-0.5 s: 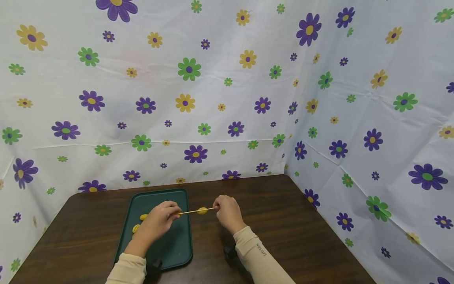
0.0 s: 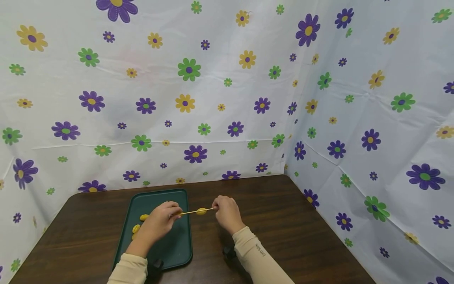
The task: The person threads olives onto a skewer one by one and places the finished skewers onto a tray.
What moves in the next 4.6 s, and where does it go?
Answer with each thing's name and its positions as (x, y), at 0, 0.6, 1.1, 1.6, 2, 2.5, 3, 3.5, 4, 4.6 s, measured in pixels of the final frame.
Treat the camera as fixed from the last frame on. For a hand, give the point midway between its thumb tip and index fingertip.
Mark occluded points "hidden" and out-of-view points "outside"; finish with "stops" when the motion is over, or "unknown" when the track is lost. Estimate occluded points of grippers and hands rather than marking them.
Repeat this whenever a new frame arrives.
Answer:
yellow-green olive: (178, 215) (180, 215) (181, 215) (183, 215) (184, 216) (185, 216) (186, 215) (191, 209) (193, 208) (194, 206)
left hand: (180, 218) (181, 218) (183, 218) (185, 218) (186, 218) (187, 219) (187, 219) (158, 212) (137, 216) (140, 221)

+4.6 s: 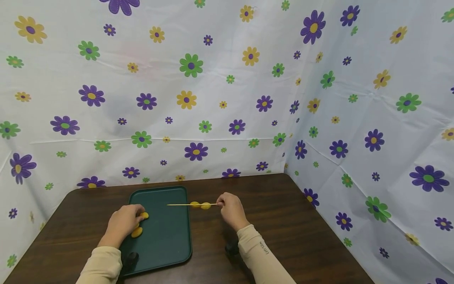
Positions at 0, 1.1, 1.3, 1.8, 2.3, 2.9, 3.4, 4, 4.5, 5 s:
yellow-green olive: (144, 215) (158, 205) (161, 205) (165, 207) (167, 208) (166, 208) (166, 208) (167, 211) (168, 213) (171, 213)
left hand: (140, 218) (155, 209) (158, 210) (163, 211) (165, 211) (163, 211) (163, 212) (165, 214) (166, 217) (170, 217)

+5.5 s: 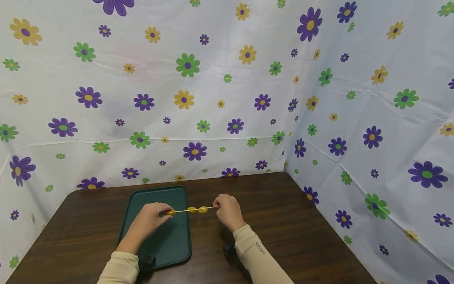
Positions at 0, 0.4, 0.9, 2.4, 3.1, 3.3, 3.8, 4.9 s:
wooden skewer: (191, 210) (189, 211) (189, 212) (186, 213) (186, 211) (191, 208) (198, 205) (202, 201)
yellow-green olive: (203, 210) (201, 211) (200, 212) (198, 213) (198, 210) (202, 209) (209, 207) (213, 202)
yellow-green olive: (192, 210) (190, 210) (189, 211) (187, 213) (187, 210) (191, 207) (199, 205) (203, 201)
yellow-green olive: (171, 212) (172, 212) (174, 213) (177, 214) (177, 211) (181, 208) (189, 205) (193, 201)
left hand: (171, 217) (171, 218) (173, 219) (177, 220) (164, 216) (147, 216) (128, 229) (132, 227)
right hand: (215, 210) (214, 210) (213, 211) (211, 211) (211, 210) (214, 208) (221, 207) (224, 202)

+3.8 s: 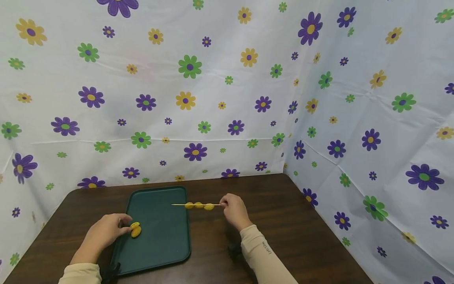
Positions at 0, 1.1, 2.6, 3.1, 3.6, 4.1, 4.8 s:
yellow-green olive: (135, 225) (134, 222) (161, 204) (166, 205) (166, 206) (166, 205) (166, 201)
left hand: (128, 228) (133, 226) (160, 208) (164, 209) (165, 209) (165, 209) (165, 204)

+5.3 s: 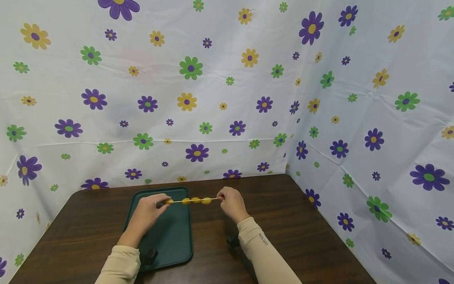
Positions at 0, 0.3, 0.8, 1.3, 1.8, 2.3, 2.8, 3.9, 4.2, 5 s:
yellow-green olive: (169, 202) (168, 203) (170, 204) (171, 205) (172, 206) (173, 207) (173, 207) (181, 201) stops
yellow-green olive: hidden hidden hidden hidden hidden hidden hidden (141, 233) (142, 234) (149, 219)
left hand: (167, 205) (167, 206) (168, 208) (170, 209) (171, 209) (173, 210) (171, 210) (139, 234) (140, 238) (148, 220)

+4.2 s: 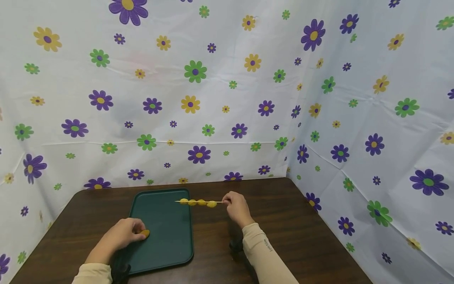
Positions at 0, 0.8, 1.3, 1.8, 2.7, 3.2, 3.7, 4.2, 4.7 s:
yellow-green olive: (211, 204) (212, 206) (214, 205) (214, 203) (216, 196) (212, 199) (211, 200) (209, 201) (207, 202)
yellow-green olive: (201, 203) (202, 204) (204, 203) (203, 201) (206, 194) (202, 198) (200, 199) (199, 201) (198, 202)
yellow-green olive: (145, 234) (152, 219) (158, 212) (159, 206) (162, 200) (164, 201) (167, 202) stops
left hand: (142, 237) (150, 220) (157, 212) (157, 207) (159, 201) (162, 201) (164, 202) (166, 203) (166, 206)
right hand: (223, 203) (224, 205) (225, 204) (225, 201) (227, 195) (224, 196) (222, 197) (222, 199) (220, 200)

